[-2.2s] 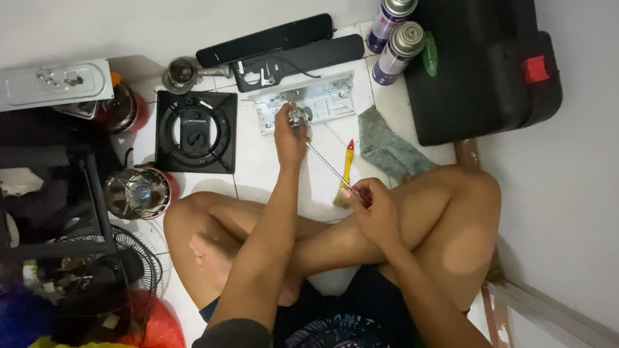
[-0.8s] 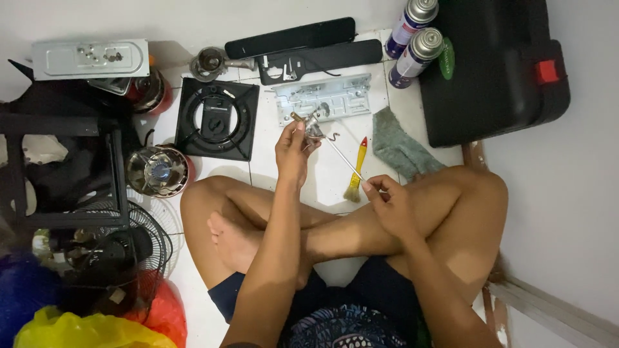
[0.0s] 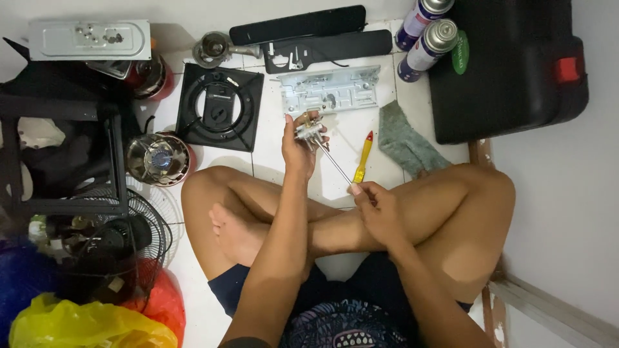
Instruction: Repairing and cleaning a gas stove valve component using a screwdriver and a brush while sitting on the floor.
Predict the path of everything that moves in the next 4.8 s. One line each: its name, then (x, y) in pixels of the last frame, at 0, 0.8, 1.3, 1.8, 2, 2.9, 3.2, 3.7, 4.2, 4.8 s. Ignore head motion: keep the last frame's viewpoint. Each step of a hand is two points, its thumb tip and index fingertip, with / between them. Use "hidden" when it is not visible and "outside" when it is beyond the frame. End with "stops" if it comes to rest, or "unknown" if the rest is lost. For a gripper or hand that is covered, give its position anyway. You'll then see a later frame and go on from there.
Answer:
left hand: (284, 115)/(314, 111) (286, 114)/(317, 113) (285, 114)/(315, 113) (306, 113)/(322, 112) (307, 113)/(321, 112) (299, 115)/(315, 111) (297, 116)/(312, 110) (295, 117)/(309, 111) stops
right hand: (357, 189)/(350, 192) (354, 189)/(352, 189) (354, 189)/(348, 195) (356, 185)/(354, 205) (351, 191)/(363, 199) (366, 185)/(370, 191) (372, 177)/(374, 190) (367, 186)/(372, 192) (366, 182)/(372, 188) (362, 182)/(368, 186)

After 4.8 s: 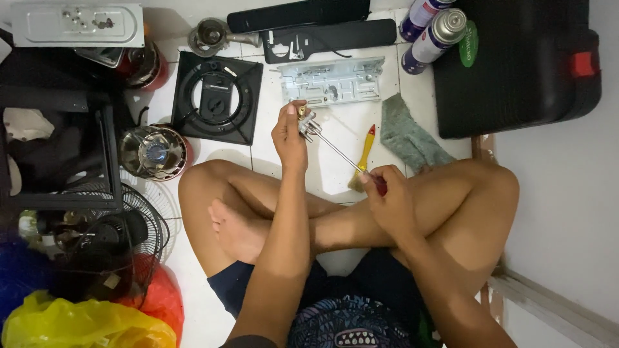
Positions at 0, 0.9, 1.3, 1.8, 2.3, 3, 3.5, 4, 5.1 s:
red-handled screwdriver: (353, 164) (343, 173) (345, 170) (346, 169) (347, 169) (347, 168) (348, 171) (351, 168) (350, 166)
left hand: (289, 107)/(307, 109) (277, 108)/(293, 105) (282, 109)/(300, 107) (283, 110)/(301, 107) (285, 110)/(304, 107) (293, 110)/(307, 105) (296, 110)/(310, 107) (302, 109)/(317, 110) (297, 109)/(313, 109)
right hand: (363, 176)/(369, 180) (356, 179)/(353, 188) (356, 175)/(352, 185) (357, 174)/(352, 184) (361, 173)/(356, 185) (363, 172)/(361, 189) (346, 183)/(360, 187) (349, 181)/(365, 182) (362, 176)/(368, 179)

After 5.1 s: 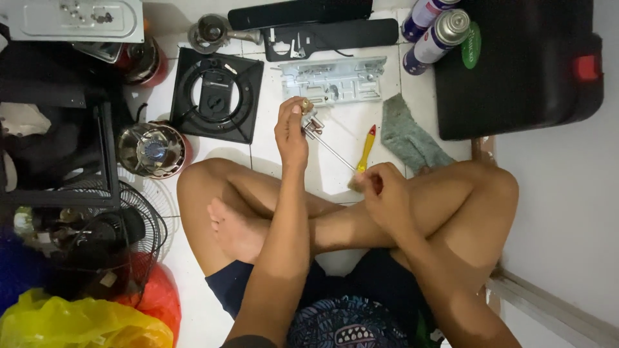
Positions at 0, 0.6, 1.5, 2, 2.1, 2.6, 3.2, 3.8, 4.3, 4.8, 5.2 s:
metal gas valve with brass stem: (309, 116) (305, 116) (315, 120) (319, 119) (319, 119) (273, 118) (268, 117) (273, 119) (288, 115) (284, 113) (269, 109)
red-handled screwdriver: (348, 163) (348, 164) (319, 159) stops
thin bent copper tube: (318, 129) (318, 128) (322, 128) (322, 131) (322, 131) (310, 112) (288, 108) (291, 104) stops
left hand: (295, 105)/(312, 106) (290, 105)/(304, 101) (303, 109)/(313, 104) (311, 111)/(321, 109) (310, 110)/(320, 109) (259, 112)/(266, 105) (250, 114)/(256, 104) (255, 111)/(263, 104) (268, 115)/(285, 90) (265, 110)/(276, 90) (265, 109)/(253, 93)
right hand: (361, 174)/(366, 177) (354, 176)/(359, 173) (333, 129)/(333, 127) (326, 131)/(325, 130) (327, 132)/(325, 131) (321, 111)/(323, 112) (301, 103)/(299, 100) (367, 99)/(366, 99) (396, 119)/(396, 115) (383, 93)/(382, 92) (305, 102)/(305, 102)

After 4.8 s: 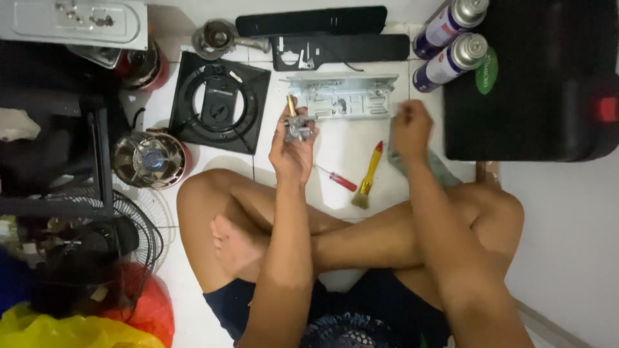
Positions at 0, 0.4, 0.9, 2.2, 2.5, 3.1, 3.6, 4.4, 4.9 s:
metal gas valve with brass stem: (298, 126) (282, 120) (295, 122) (320, 148) (318, 148) (317, 148) (317, 149) (324, 146) (324, 146)
red-handled screwdriver: (325, 171) (325, 171) (328, 176) (363, 191) (364, 194) (363, 191) (362, 191) (361, 192) (373, 181)
thin bent copper tube: (306, 116) (306, 116) hidden (313, 162) stops
left hand: (279, 122)/(290, 101) (278, 121)/(266, 103) (303, 130)/(276, 100) (320, 144)/(326, 126) (308, 136)/(325, 131) (304, 133)/(323, 131) (305, 134)/(324, 132) (311, 131)/(330, 137) (310, 137)/(329, 138)
right hand: (398, 108)/(396, 108) (317, 113)/(317, 112) (334, 181)/(341, 176) (378, 207)/(375, 208) (377, 207)/(374, 208) (377, 208)/(374, 208) (376, 207)/(374, 206) (374, 197)/(368, 216) (388, 183)/(392, 198)

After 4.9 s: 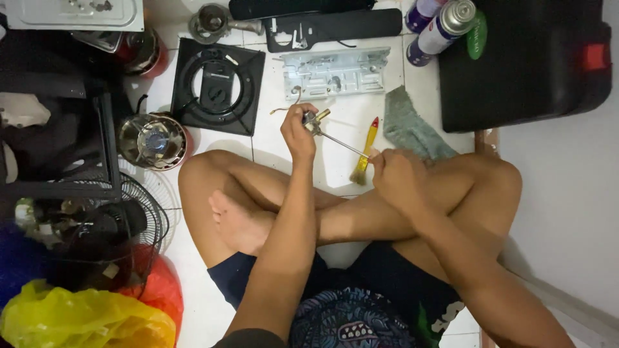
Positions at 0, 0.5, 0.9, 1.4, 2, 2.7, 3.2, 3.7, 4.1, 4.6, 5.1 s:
metal gas valve with brass stem: (311, 122) (310, 121) (310, 121) (309, 121) (312, 121) (322, 129) (322, 127) (322, 127) (322, 124) stops
left hand: (297, 113)/(316, 114) (296, 112)/(315, 110) (295, 113)/(314, 110) (297, 113)/(315, 110) (297, 112)/(314, 110) (314, 109)/(327, 111) (313, 106)/(324, 113) (308, 103)/(321, 111) (306, 104)/(320, 110) (305, 104)/(319, 110) (314, 105)/(323, 112)
right hand: (374, 152)/(379, 169) (371, 158)/(382, 164) (371, 156)/(383, 163) (367, 161)/(383, 161) (375, 165)/(384, 161) (368, 162)/(377, 160) (369, 163)/(378, 164) (365, 168)/(372, 170) (367, 168)/(372, 169) (365, 171)/(371, 169) (373, 155)/(372, 179)

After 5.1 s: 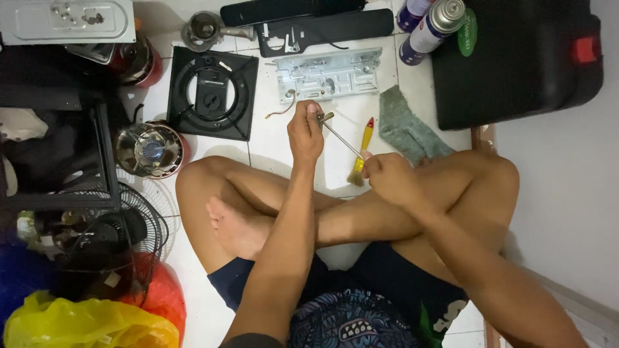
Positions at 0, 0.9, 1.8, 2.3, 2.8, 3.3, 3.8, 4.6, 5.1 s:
left hand: (310, 105)/(319, 111) (298, 107)/(310, 110) (298, 105)/(310, 109) (298, 107)/(311, 110) (297, 106)/(309, 109) (305, 109)/(315, 113) stops
right hand: (371, 153)/(370, 176) (362, 158)/(379, 158) (370, 152)/(382, 157) (370, 151)/(383, 151) (370, 157)/(381, 149) (371, 156)/(384, 151) (369, 163)/(379, 159) stops

